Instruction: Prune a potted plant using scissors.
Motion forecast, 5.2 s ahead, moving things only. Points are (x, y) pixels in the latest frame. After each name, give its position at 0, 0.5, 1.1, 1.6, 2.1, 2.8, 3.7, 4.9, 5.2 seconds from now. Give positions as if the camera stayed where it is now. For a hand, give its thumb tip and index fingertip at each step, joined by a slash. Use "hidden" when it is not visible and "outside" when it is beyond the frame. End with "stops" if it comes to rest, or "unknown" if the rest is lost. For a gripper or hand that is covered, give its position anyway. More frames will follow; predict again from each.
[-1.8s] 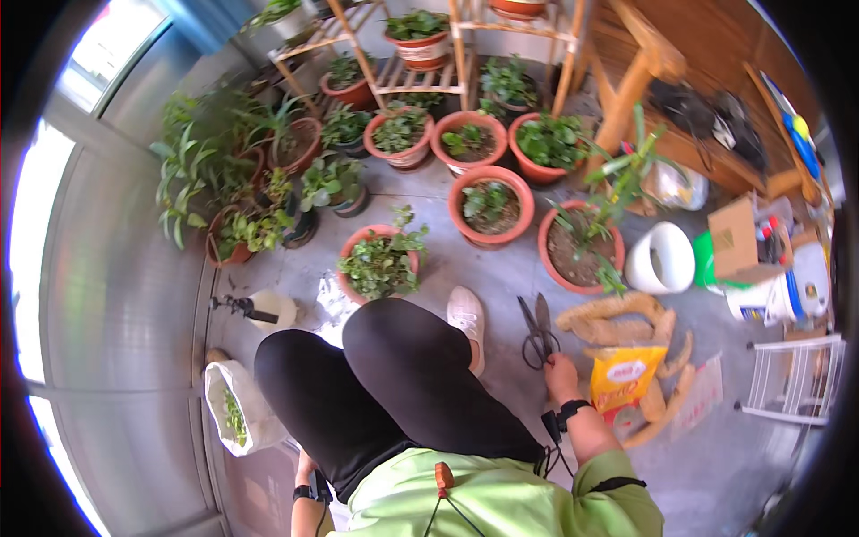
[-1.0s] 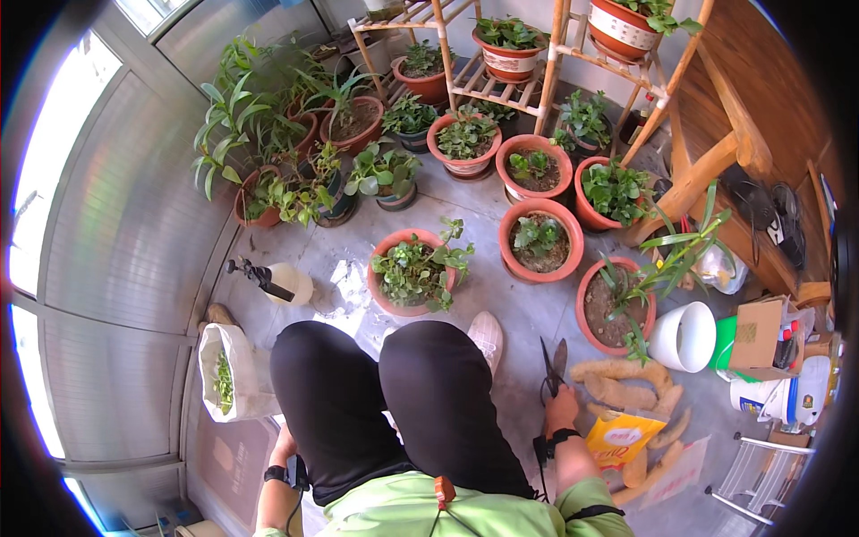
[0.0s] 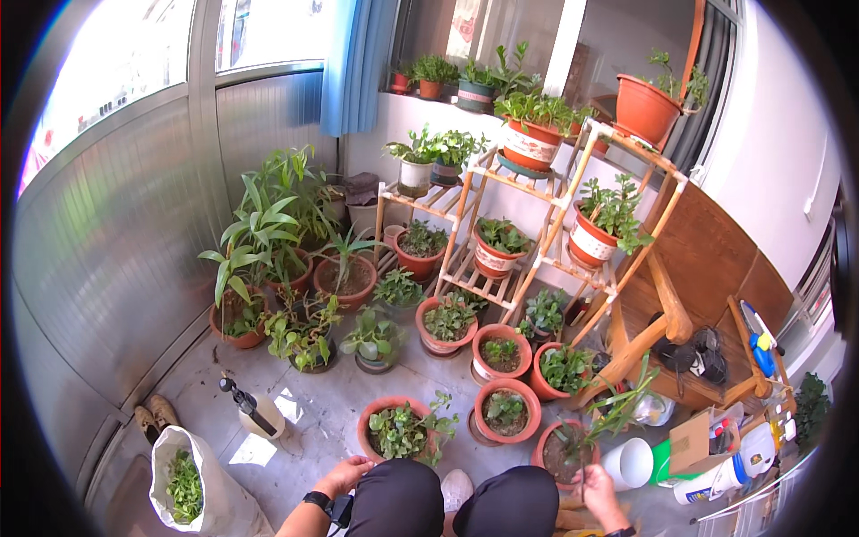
large dark metal scissors: (582, 470) (551, 417) (469, 439) (449, 454) (444, 471) (460, 478) (445, 483) (462, 477) (461, 478)
left hand: (371, 463)/(373, 463) (370, 458)/(372, 458) (350, 446)/(354, 442) (319, 473)/(321, 467) (304, 489)/(305, 481) (342, 451)/(341, 443) (370, 414)/(374, 402) (415, 399)/(421, 391) (437, 423)/(446, 413)
right hand: (578, 486)/(578, 474) (539, 446)/(543, 430) (458, 470)/(461, 463) (438, 478)/(442, 478) (433, 486)/(439, 481) (453, 487)/(453, 493) (441, 496)/(447, 501) (457, 483)/(458, 495) (453, 483)/(455, 495)

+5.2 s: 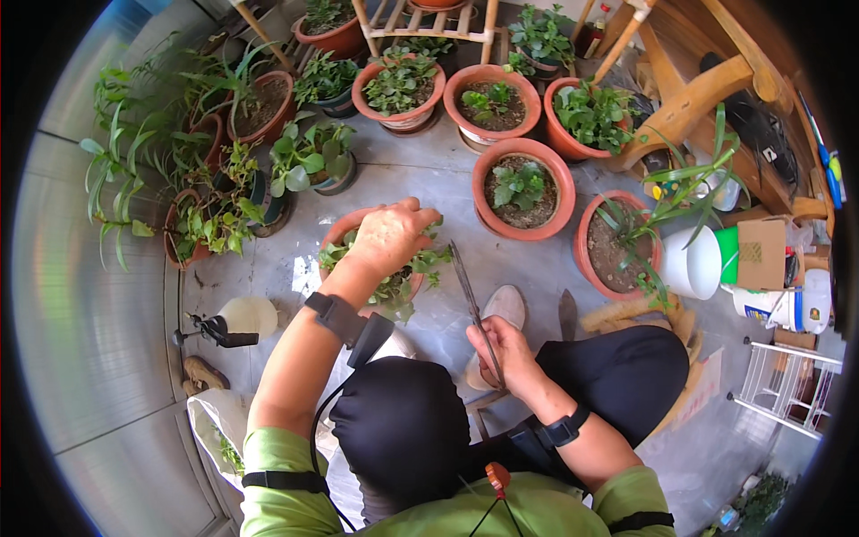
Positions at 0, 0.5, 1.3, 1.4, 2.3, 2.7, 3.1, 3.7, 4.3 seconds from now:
large dark metal scissors: (476, 315) (475, 315) (478, 314) (478, 314) (472, 323) (459, 333) stops
left hand: (424, 239)/(431, 219) (387, 211)/(389, 204) (397, 228)/(401, 214) (395, 231)/(400, 217) (346, 294)/(338, 270) (364, 292)/(369, 279) (364, 289)/(364, 293) (358, 284)/(358, 288) (348, 297)/(347, 281)
right hand: (466, 330)/(476, 341) (466, 331)/(475, 342) (468, 330)/(476, 340) (469, 329)/(477, 340) (466, 337)/(475, 345) (457, 353)/(469, 357) stops

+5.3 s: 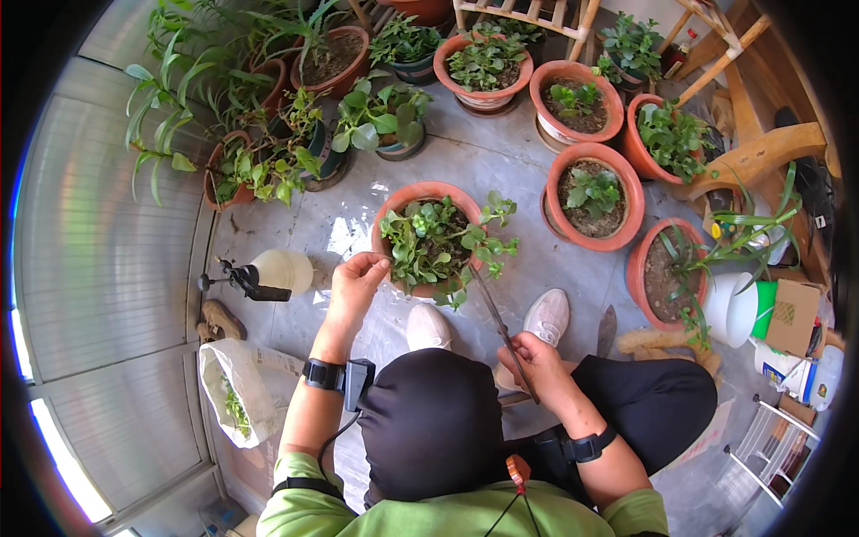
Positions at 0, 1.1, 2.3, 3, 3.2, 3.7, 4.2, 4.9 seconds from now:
large dark metal scissors: (502, 330) (495, 337) (456, 344) (448, 342) stops
left hand: (387, 261)/(388, 258) (381, 290)/(386, 289) (367, 279)/(374, 282) (372, 278)/(379, 281) (370, 280)/(377, 282) (373, 283)/(378, 286) (375, 280)/(380, 286) (357, 273)/(366, 278)
right hand: (496, 355)/(509, 359) (489, 357)/(501, 361) (463, 362)/(467, 370) (441, 353)/(459, 377) stops

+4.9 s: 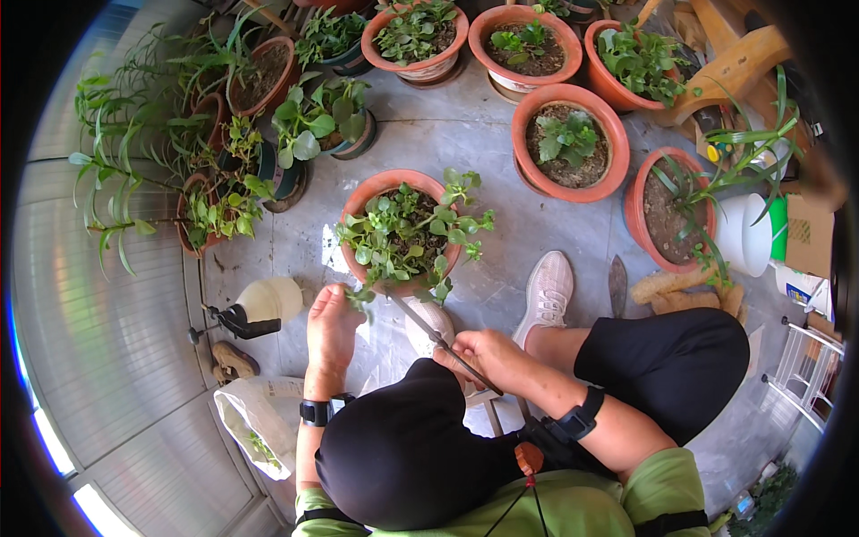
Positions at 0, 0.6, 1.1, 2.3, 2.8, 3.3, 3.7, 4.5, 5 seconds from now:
large dark metal scissors: (439, 340) (459, 321) (451, 323) (449, 322) (456, 318) (467, 329) (467, 318) (480, 322) (469, 329)
small leafy green plant cuttings: (360, 297) hidden hidden hidden (367, 281) (334, 323) (379, 316) hidden hidden
left hand: (335, 287)/(346, 290) (326, 270)/(328, 257) (371, 264)/(369, 253) (367, 276)/(363, 272) (364, 275)/(359, 274) (334, 327)/(340, 325) (374, 316)/(374, 295) (405, 297)/(397, 282) (399, 302)/(398, 294)
right hand: (434, 354)/(465, 366) (462, 327)/(464, 360) (465, 304)/(450, 356) (460, 304)/(447, 353) (465, 302)/(459, 348) (474, 336)/(481, 363) (468, 322)/(480, 347) (478, 326)/(491, 349) (462, 343)/(490, 355)

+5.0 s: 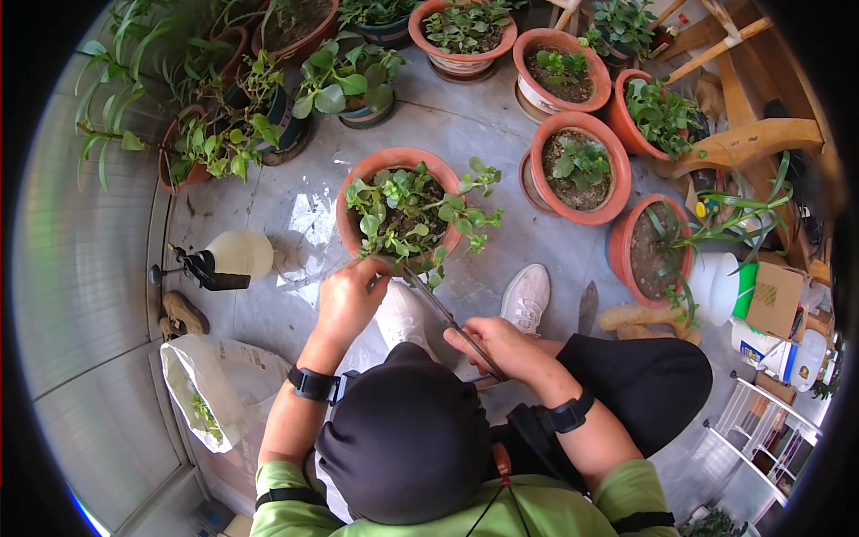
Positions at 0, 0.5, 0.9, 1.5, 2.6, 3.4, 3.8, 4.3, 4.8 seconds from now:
large dark metal scissors: (451, 321) (451, 316) (459, 318) (460, 329) (494, 314) (462, 329) (460, 325) stops
small leafy green plant cuttings: hidden (390, 264) (305, 316) hidden hidden hidden hidden hidden hidden
left hand: (383, 281)/(384, 272) (388, 282)/(388, 273) (297, 322)/(292, 317) (207, 381)/(191, 371) (399, 268)/(409, 253) (389, 284)/(395, 275) (390, 295)/(402, 283) (374, 282)/(379, 263) (379, 294)/(386, 278)
right hand: (445, 334)/(466, 351) (441, 325)/(465, 343) (458, 335)/(480, 348) (461, 352)/(481, 360) (488, 331)/(502, 344) (463, 344)/(468, 361) (462, 338)/(468, 356) (453, 341)/(470, 357) (453, 335)/(474, 355)

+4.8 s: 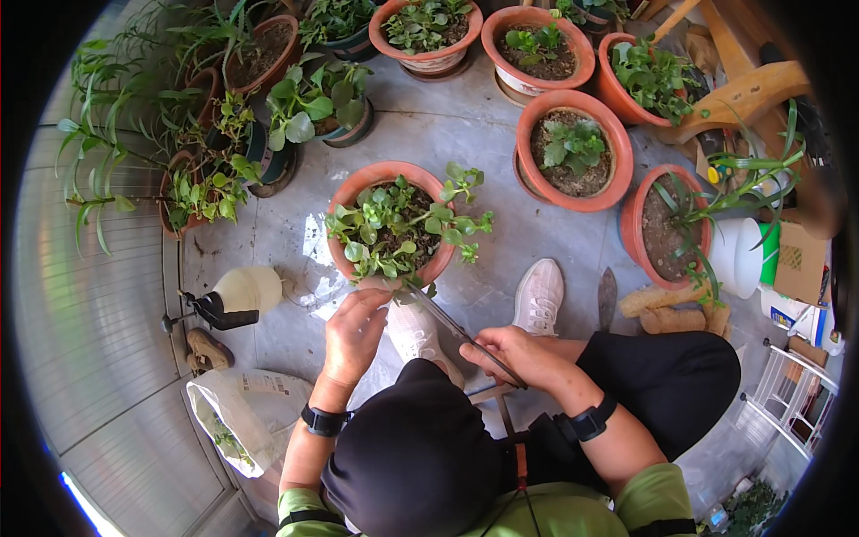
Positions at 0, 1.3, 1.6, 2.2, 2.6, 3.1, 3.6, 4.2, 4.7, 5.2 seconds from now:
large dark metal scissors: (462, 334) (473, 338) (472, 338) (469, 344) (463, 346) (461, 347) (460, 344) (453, 349) (450, 348) (465, 333)
left hand: (382, 315)/(385, 299) (238, 389)/(225, 380) (332, 252)/(336, 230) (341, 245)/(337, 239) (326, 247)/(327, 241) (332, 250)/(328, 244) (346, 256)/(351, 240) (284, 227)/(295, 223) (324, 216)/(318, 202) (351, 208)/(350, 201)
right hand: (459, 349)/(485, 365) (473, 356)/(493, 366) (474, 356)/(491, 368) (469, 358)/(486, 367) (457, 360)/(484, 366) (457, 361)/(483, 367) (456, 364)/(479, 366) (450, 364)/(474, 363) (451, 366)/(470, 368) (460, 345)/(469, 365)

